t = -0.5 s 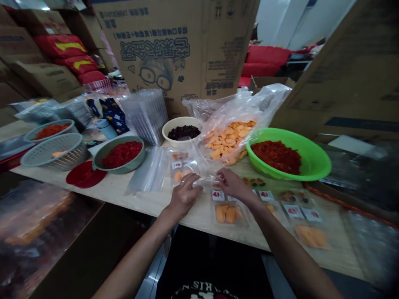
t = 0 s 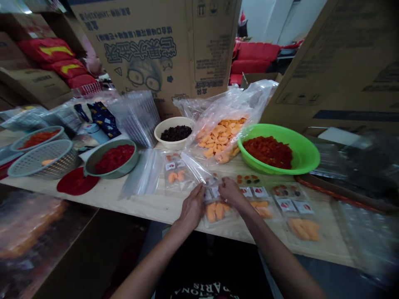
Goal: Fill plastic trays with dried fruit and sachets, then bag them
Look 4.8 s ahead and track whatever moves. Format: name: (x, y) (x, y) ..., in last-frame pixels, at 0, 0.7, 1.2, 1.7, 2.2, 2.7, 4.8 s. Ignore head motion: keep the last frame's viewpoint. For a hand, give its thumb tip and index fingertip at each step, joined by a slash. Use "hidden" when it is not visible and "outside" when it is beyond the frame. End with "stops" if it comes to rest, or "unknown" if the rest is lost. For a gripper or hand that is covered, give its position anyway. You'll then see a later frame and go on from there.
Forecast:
clear tray of dried fruit and sachets: (218, 201) (235, 248) (231, 220) (217, 212) (214, 207) (209, 197) hidden
clear plastic bag: (198, 170) (201, 165) (193, 171) (205, 174) (202, 174) (207, 187) hidden
left hand: (200, 202)/(208, 184) (192, 190)/(205, 178) (197, 204)/(211, 190) (213, 236)/(214, 198) (212, 238)/(213, 208) (206, 223)/(204, 202) (137, 200)/(139, 202)
right hand: (218, 187)/(218, 184) (234, 218)/(224, 209) (229, 200)/(228, 199) (225, 197)/(226, 188) (207, 190)/(204, 186) (208, 219)/(201, 214) (217, 187)/(216, 179)

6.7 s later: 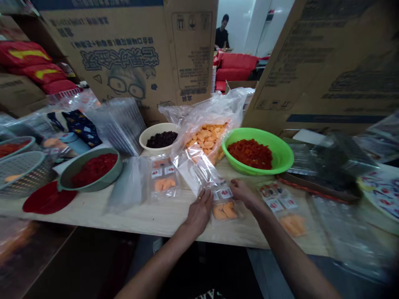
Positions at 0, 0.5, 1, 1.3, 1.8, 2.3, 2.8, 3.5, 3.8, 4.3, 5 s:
clear tray of dried fruit and sachets: (223, 199) (249, 212) (237, 226) (227, 223) (225, 221) (227, 228) (229, 213) (232, 212) (230, 211) (230, 207) (226, 199)
clear plastic bag: (198, 172) (194, 171) (201, 179) (208, 181) (204, 177) (210, 185) (226, 193) (229, 195) (227, 195) (229, 198) (227, 192)
left hand: (208, 204)/(214, 195) (191, 194)/(201, 183) (199, 209)/(219, 198) (204, 217)/(221, 199) (221, 225)/(217, 197) (229, 264)/(214, 212) (226, 244)/(223, 216) (226, 238)/(225, 214) (224, 233)/(224, 211) (224, 233)/(224, 213) (217, 219)/(215, 205)
right hand: (228, 186)/(227, 184) (244, 195)/(241, 189) (234, 206)/(231, 204) (228, 201)/(227, 194) (217, 200)/(213, 195) (215, 207)/(211, 204) (237, 192)/(233, 190) (224, 196)/(220, 190) (219, 195)/(214, 188) (224, 195)/(220, 188) (217, 204)/(215, 189)

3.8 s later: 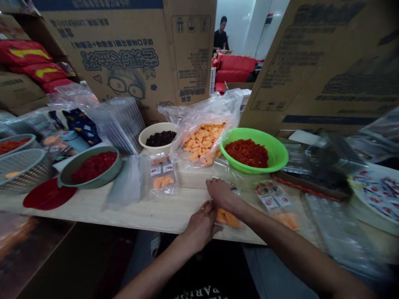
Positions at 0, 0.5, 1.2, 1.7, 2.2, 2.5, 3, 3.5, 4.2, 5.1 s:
clear tray of dried fruit and sachets: (227, 208) (227, 204) (223, 197) (221, 192) (215, 203) (212, 207) (207, 190) (207, 197) (206, 194) (203, 198)
clear plastic bag: (224, 193) (226, 195) (224, 190) (221, 189) (215, 202) (212, 206) (207, 190) (207, 195) (206, 194) (203, 199)
left hand: (221, 229)/(221, 208) (220, 229)/(220, 210) (214, 215)/(212, 202) (218, 217)/(215, 185) (202, 182)/(203, 191) (202, 180)/(203, 180) (212, 192)/(210, 190) (211, 203)/(214, 201) (203, 219)/(194, 197) (191, 206)/(191, 209)
right hand: (216, 193)/(212, 186) (221, 192)/(218, 186) (214, 202)/(213, 187) (231, 187)/(236, 177) (223, 199)/(225, 183) (222, 198)/(224, 183) (224, 206)/(224, 206) (221, 226)/(208, 204) (221, 223)/(209, 222) (215, 188)/(222, 182)

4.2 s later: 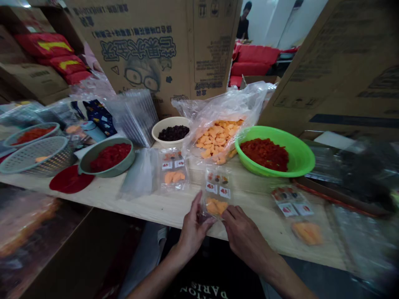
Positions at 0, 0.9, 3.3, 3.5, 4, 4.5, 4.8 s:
clear plastic bag: hidden hidden (136, 180) (136, 180) (133, 173) (208, 173) (219, 178)
left hand: (215, 220)/(205, 196) (203, 205)/(202, 209) (143, 210)/(146, 200) (139, 209)/(144, 204) (137, 186)/(142, 184) (211, 201)/(212, 199) (209, 205)/(214, 205)
right hand: (233, 225)/(220, 223) (228, 189)/(235, 183) (232, 197)/(230, 185) (227, 195)/(226, 186) (177, 193)/(167, 176) (233, 199)/(225, 197) (234, 212)/(229, 197)

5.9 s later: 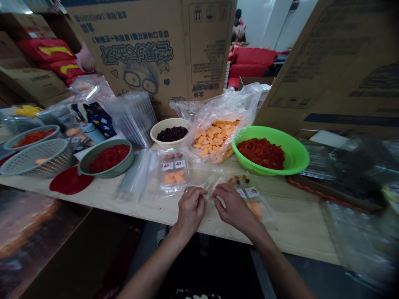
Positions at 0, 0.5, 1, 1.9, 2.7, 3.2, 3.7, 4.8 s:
clear tray of dried fruit and sachets: (248, 198) (248, 198) (245, 198) (240, 198) (249, 231) (243, 223) (234, 210) (229, 201)
clear plastic bag: (209, 181) (212, 183) (215, 175) (216, 177) (215, 181) (215, 175) (227, 181) (226, 183)
left hand: (201, 195)/(209, 196) (197, 193)/(208, 193) (211, 208)/(224, 203) (218, 201)/(227, 186) (208, 205)/(227, 191) (208, 209)/(232, 190) (241, 256)/(237, 202) (238, 235)/(232, 194)
right hand: (216, 200)/(211, 200) (225, 194)/(219, 180) (238, 170)/(233, 157) (245, 191)/(243, 187) (250, 212)/(242, 207) (244, 204)/(240, 200) (238, 197)/(240, 192) (238, 194)/(234, 187)

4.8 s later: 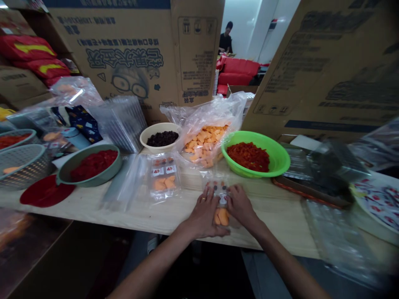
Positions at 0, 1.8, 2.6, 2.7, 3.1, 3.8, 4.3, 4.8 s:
clear tray of dried fruit and sachets: (220, 204) (210, 189) (220, 200) (221, 200) (223, 206) (215, 198) (214, 196) (216, 192)
clear plastic bag: (216, 187) (210, 185) (219, 198) (220, 198) (222, 203) (215, 198) (214, 195) (216, 190)
left hand: (229, 238)/(222, 198) (211, 212)/(198, 184) (214, 186)/(208, 184) (213, 186)/(209, 186) (214, 193)/(211, 190) (223, 209)/(222, 210) (211, 223)/(205, 212) (209, 211)/(213, 215)
right hand: (228, 197)/(224, 190) (210, 206)/(202, 186) (227, 202)/(217, 194) (238, 201)/(237, 189) (239, 217)/(238, 213) (230, 206)/(230, 210) (222, 224)/(209, 211) (217, 215)/(210, 205)

